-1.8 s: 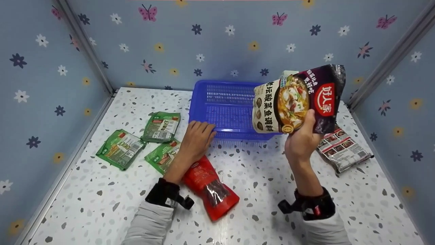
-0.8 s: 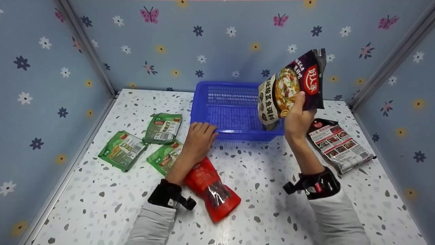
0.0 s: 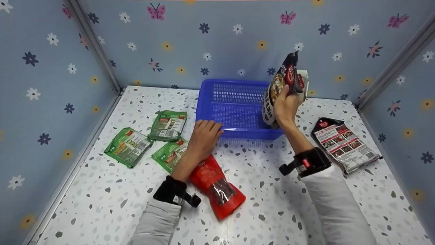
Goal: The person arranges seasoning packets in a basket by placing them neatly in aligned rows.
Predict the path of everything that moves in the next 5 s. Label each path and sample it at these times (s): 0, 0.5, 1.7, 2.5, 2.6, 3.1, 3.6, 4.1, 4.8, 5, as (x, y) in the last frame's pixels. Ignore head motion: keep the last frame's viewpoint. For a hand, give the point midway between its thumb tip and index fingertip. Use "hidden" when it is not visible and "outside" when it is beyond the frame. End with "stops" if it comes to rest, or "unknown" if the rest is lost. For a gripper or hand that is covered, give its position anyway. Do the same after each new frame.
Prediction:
purple and cream seasoning packet: (278, 89) (276, 91) (272, 93) (273, 91) (273, 91) (273, 92) (274, 96) stops
right hand: (283, 81) (274, 85) (269, 88) (263, 93) (262, 93) (265, 91) (269, 100) (279, 121) (308, 129) (313, 128)

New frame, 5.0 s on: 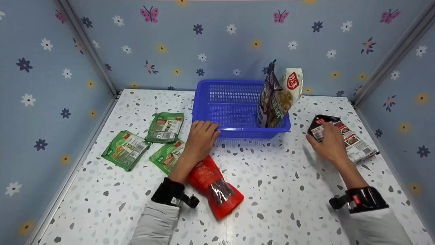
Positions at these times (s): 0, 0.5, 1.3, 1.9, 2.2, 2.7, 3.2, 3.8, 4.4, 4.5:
right hand: (309, 126) (311, 125) (313, 126) (314, 131) (315, 131) (314, 134) (316, 135) (330, 127) (347, 121) (349, 118)

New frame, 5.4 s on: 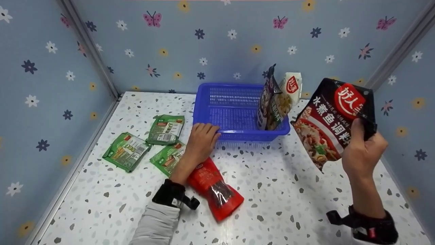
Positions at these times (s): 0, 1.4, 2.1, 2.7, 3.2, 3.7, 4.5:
black and red seasoning packet: (332, 122) (257, 90) (250, 97) (249, 98) (248, 100) (249, 100) (253, 101)
right hand: (351, 111) (263, 77) (251, 86) (249, 91) (246, 102) (251, 110) (254, 111)

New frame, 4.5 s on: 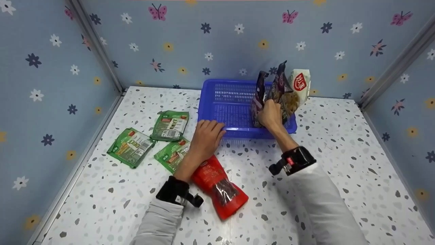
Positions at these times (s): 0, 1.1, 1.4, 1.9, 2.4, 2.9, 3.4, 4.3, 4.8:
right hand: (260, 108) (258, 109) (257, 109) (259, 110) (260, 111) (259, 111) (258, 112) (258, 119) (249, 128)

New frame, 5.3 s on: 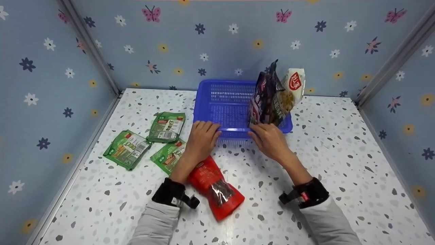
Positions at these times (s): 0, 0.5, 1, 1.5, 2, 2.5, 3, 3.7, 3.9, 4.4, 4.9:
red pouch with clear window: (213, 185) (213, 185) (213, 185) (212, 184) (213, 184) (218, 185) (221, 162) (229, 135) (229, 133) stops
left hand: (216, 125) (214, 124) (213, 153) (208, 184) (212, 183) (218, 184) (223, 162) (233, 133) (234, 130) (234, 130) (240, 133)
right hand: (244, 126) (243, 127) (243, 127) (243, 127) (244, 127) (243, 127) (244, 127) (248, 131) (246, 132) (256, 115) (249, 134)

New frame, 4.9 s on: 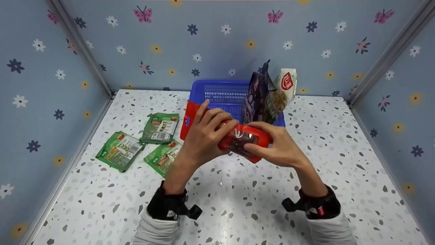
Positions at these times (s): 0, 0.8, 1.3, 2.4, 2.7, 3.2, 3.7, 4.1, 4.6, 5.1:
red pouch with clear window: (225, 133) (227, 123) (237, 99) (229, 105) (228, 105) (232, 109) (251, 129) (254, 138) stops
left hand: (232, 133) (234, 124) (214, 111) (232, 119) (231, 118) (230, 120) (238, 138) (240, 148) stops
right hand: (241, 134) (241, 130) (253, 117) (245, 124) (243, 125) (248, 123) (262, 120) (262, 128) (261, 133) (260, 133)

